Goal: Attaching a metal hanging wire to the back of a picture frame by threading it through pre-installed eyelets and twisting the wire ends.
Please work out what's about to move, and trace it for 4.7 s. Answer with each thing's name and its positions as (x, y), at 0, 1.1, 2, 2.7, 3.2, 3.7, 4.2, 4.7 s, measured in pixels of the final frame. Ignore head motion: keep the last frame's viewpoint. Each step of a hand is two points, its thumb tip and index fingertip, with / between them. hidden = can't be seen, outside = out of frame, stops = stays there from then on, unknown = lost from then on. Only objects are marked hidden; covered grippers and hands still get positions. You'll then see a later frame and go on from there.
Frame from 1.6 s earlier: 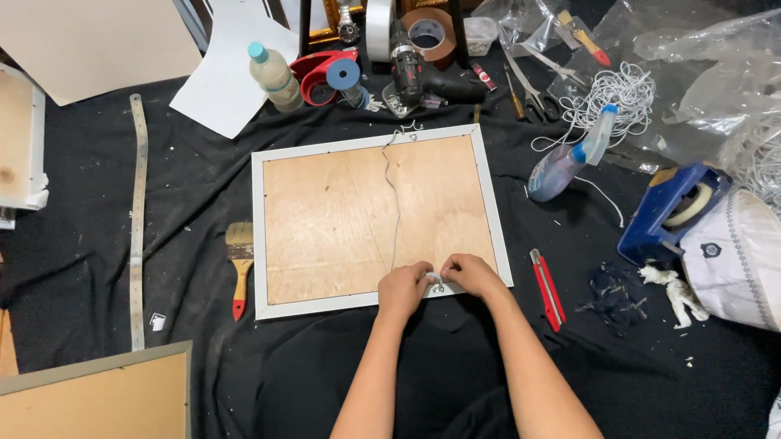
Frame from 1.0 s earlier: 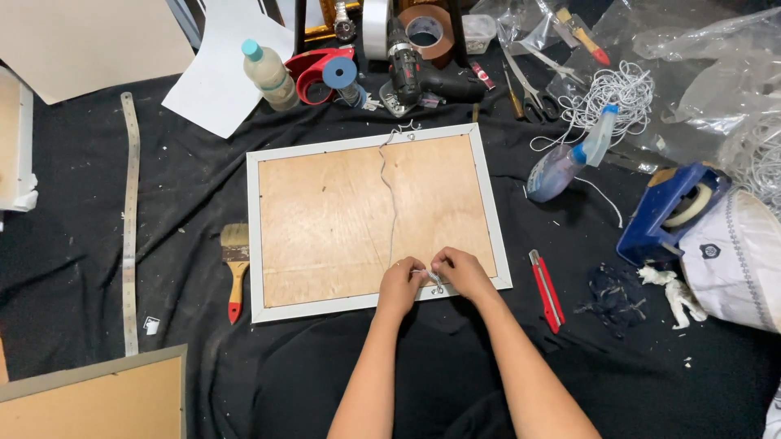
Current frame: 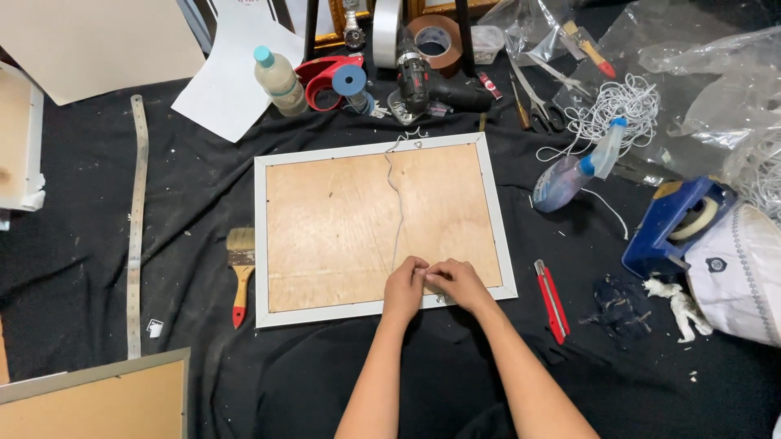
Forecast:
left hand: (420, 271)/(427, 268) (431, 293)/(442, 277) (441, 291)/(436, 289) (444, 295)/(439, 287) (416, 283)/(410, 289) (418, 264)/(418, 280) (414, 259)/(412, 266) (435, 298)/(433, 287)
right hand: (427, 280)/(425, 277) (450, 292)/(451, 290) (453, 290)/(454, 293) (449, 285)/(450, 286) (427, 288)/(425, 285) (429, 283)/(428, 280) (437, 261)/(433, 263) (444, 288)/(445, 283)

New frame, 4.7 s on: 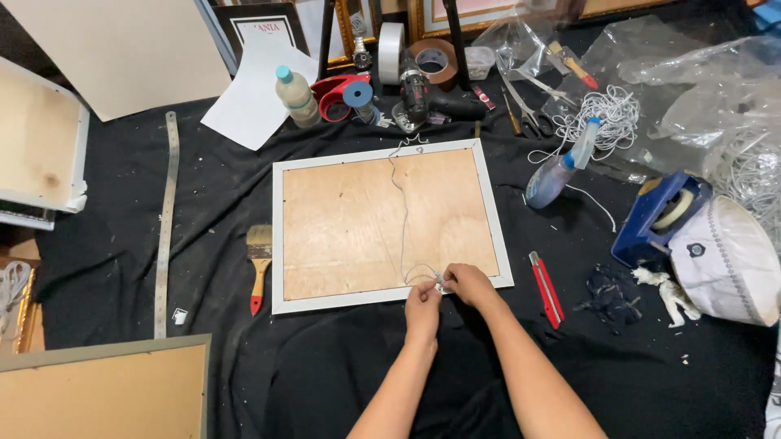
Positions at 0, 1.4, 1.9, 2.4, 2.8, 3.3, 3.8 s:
gray hanging wire: (405, 219) (410, 223) (411, 222) (413, 219) (413, 229) (366, 254) (366, 254)
left hand: (438, 293)/(436, 284) (444, 282)/(435, 274) (441, 284)/(435, 280) (440, 283)/(436, 281) (437, 271)/(418, 255) (367, 265)/(374, 265) (423, 286)/(418, 289)
right hand: (446, 286)/(447, 282) (447, 285)/(444, 279) (444, 286)/(442, 282) (444, 285)/(442, 280) (449, 265)/(450, 261) (503, 258)/(510, 254) (499, 262)/(509, 263)

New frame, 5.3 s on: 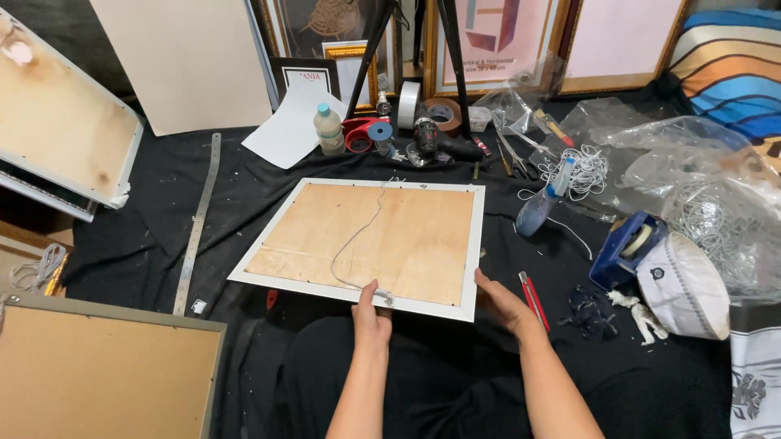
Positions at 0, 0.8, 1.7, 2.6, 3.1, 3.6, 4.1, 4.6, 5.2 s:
white picture frame with plywood back: (369, 241) (402, 294) (401, 252) (401, 254) (404, 245) (391, 246) (394, 250) (392, 248) (386, 249)
left hand: (375, 278)/(360, 289) (314, 297)/(318, 300) (287, 280)/(323, 271) (408, 344)/(383, 322) (400, 335)/(398, 321) (401, 337)/(396, 321) (404, 355)/(374, 322) (399, 356)/(383, 341) (395, 357)/(364, 341)
right hand: (475, 264)/(459, 286) (495, 264)/(472, 272) (476, 266)/(462, 267) (468, 275)/(462, 278) (463, 274)/(450, 280) (444, 335)/(426, 322) (422, 340)/(415, 320) (413, 339)/(410, 323) (410, 340)/(405, 326)

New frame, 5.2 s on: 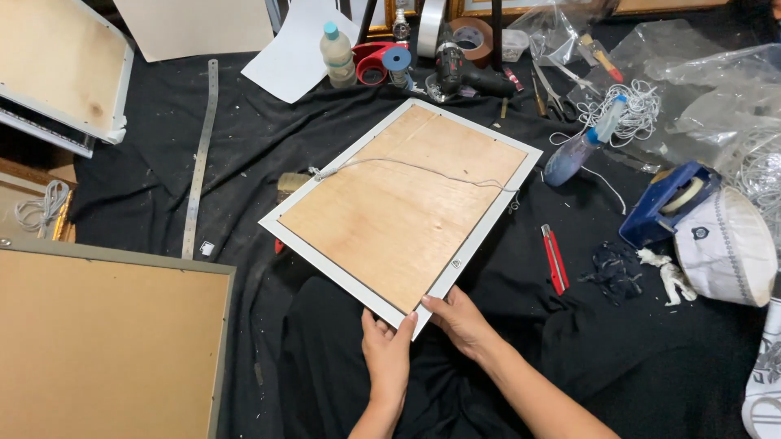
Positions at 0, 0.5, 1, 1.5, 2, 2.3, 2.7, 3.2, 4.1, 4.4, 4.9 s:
white picture frame with plywood back: (404, 205) (405, 205) (406, 206) (398, 193) (398, 194) (432, 184) (457, 182) (440, 200) (437, 196) (433, 190) (421, 191)
gray hanging wire: (421, 168) (421, 168) (421, 168) (421, 168) (421, 168) (421, 168) (421, 168) (421, 168) (384, 186) (385, 187) (393, 183)
clear spray bottle with blue nozzle: (572, 154) (572, 154) (572, 154) (572, 154) (572, 154) (572, 154) (572, 154) (594, 150) (612, 170) stops
left hand: (411, 319)/(378, 301) (408, 327)/(375, 304) (412, 314)/(388, 310) (366, 291)/(361, 290) (336, 289)/(330, 279) (324, 262)/(325, 250) (340, 226)/(336, 220) (328, 254)/(319, 252) (331, 252)/(310, 249) (330, 253)/(312, 247) (320, 251)/(307, 234)
right hand: (427, 302)/(421, 287) (429, 304)/(423, 284) (434, 297)/(428, 292) (534, 187)/(502, 202) (518, 167)/(511, 179) (552, 191)/(541, 199) (554, 205)/(551, 219) (538, 228)/(522, 250) (411, 275)/(410, 282) (417, 248)/(436, 246) (416, 243)/(416, 246)

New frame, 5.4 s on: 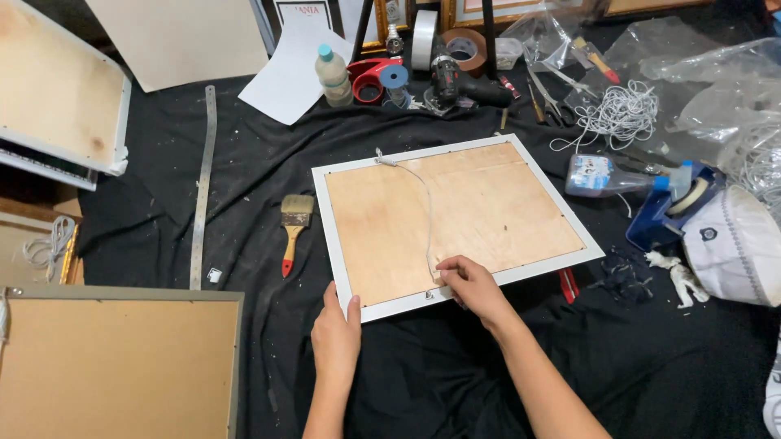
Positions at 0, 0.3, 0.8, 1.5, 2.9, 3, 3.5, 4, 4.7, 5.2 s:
gray hanging wire: (431, 219) (442, 223) (443, 225) (405, 209) (439, 216) (442, 216) (446, 214) (448, 216) stops
left hand: (354, 302)/(333, 286) (368, 310)/(346, 306) (414, 269)/(413, 268) (372, 202)/(374, 207) (433, 271)/(434, 272) (436, 277)/(436, 276) (440, 295)/(444, 295) (441, 299)/(438, 298) (437, 301)/(433, 298) (436, 305)/(434, 300)
right hand: (447, 278)/(438, 271) (439, 289)/(436, 290) (438, 279)/(435, 282) (480, 272)/(478, 282) (476, 243)/(483, 249) (461, 254)/(454, 247) (462, 263)/(459, 261) (456, 295)/(455, 289) (449, 303)/(448, 300) (450, 305)/(447, 300)

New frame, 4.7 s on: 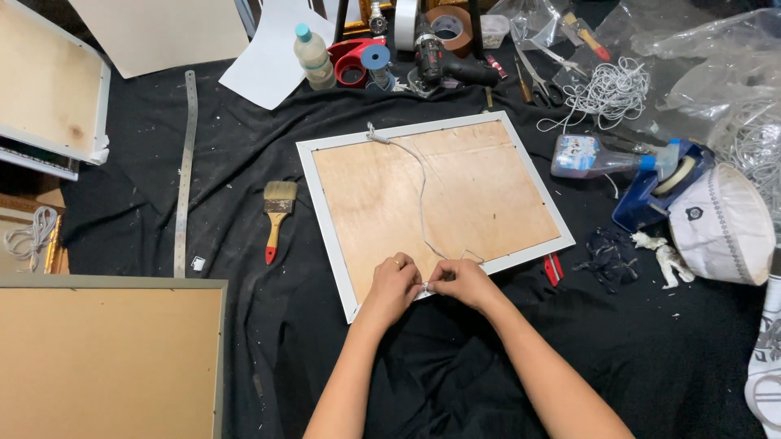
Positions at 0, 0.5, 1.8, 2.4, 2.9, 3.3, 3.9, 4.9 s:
gray hanging wire: (421, 205) (421, 205) (440, 261) (404, 241) (397, 238) (386, 247) (381, 230) (393, 232)
left hand: (421, 288)/(416, 284) (419, 292)/(417, 286) (420, 273)/(416, 260) (427, 283)/(420, 285) (417, 281)/(413, 283) (399, 286)/(394, 289) (394, 240)/(378, 246) (393, 240)/(398, 248)
right hand: (433, 289)/(433, 287) (434, 292)/(431, 287) (499, 205)/(495, 199) (479, 226)/(488, 203) (420, 287)/(423, 276) (405, 282)/(408, 282) (403, 270)/(403, 272) (401, 244)/(402, 237)

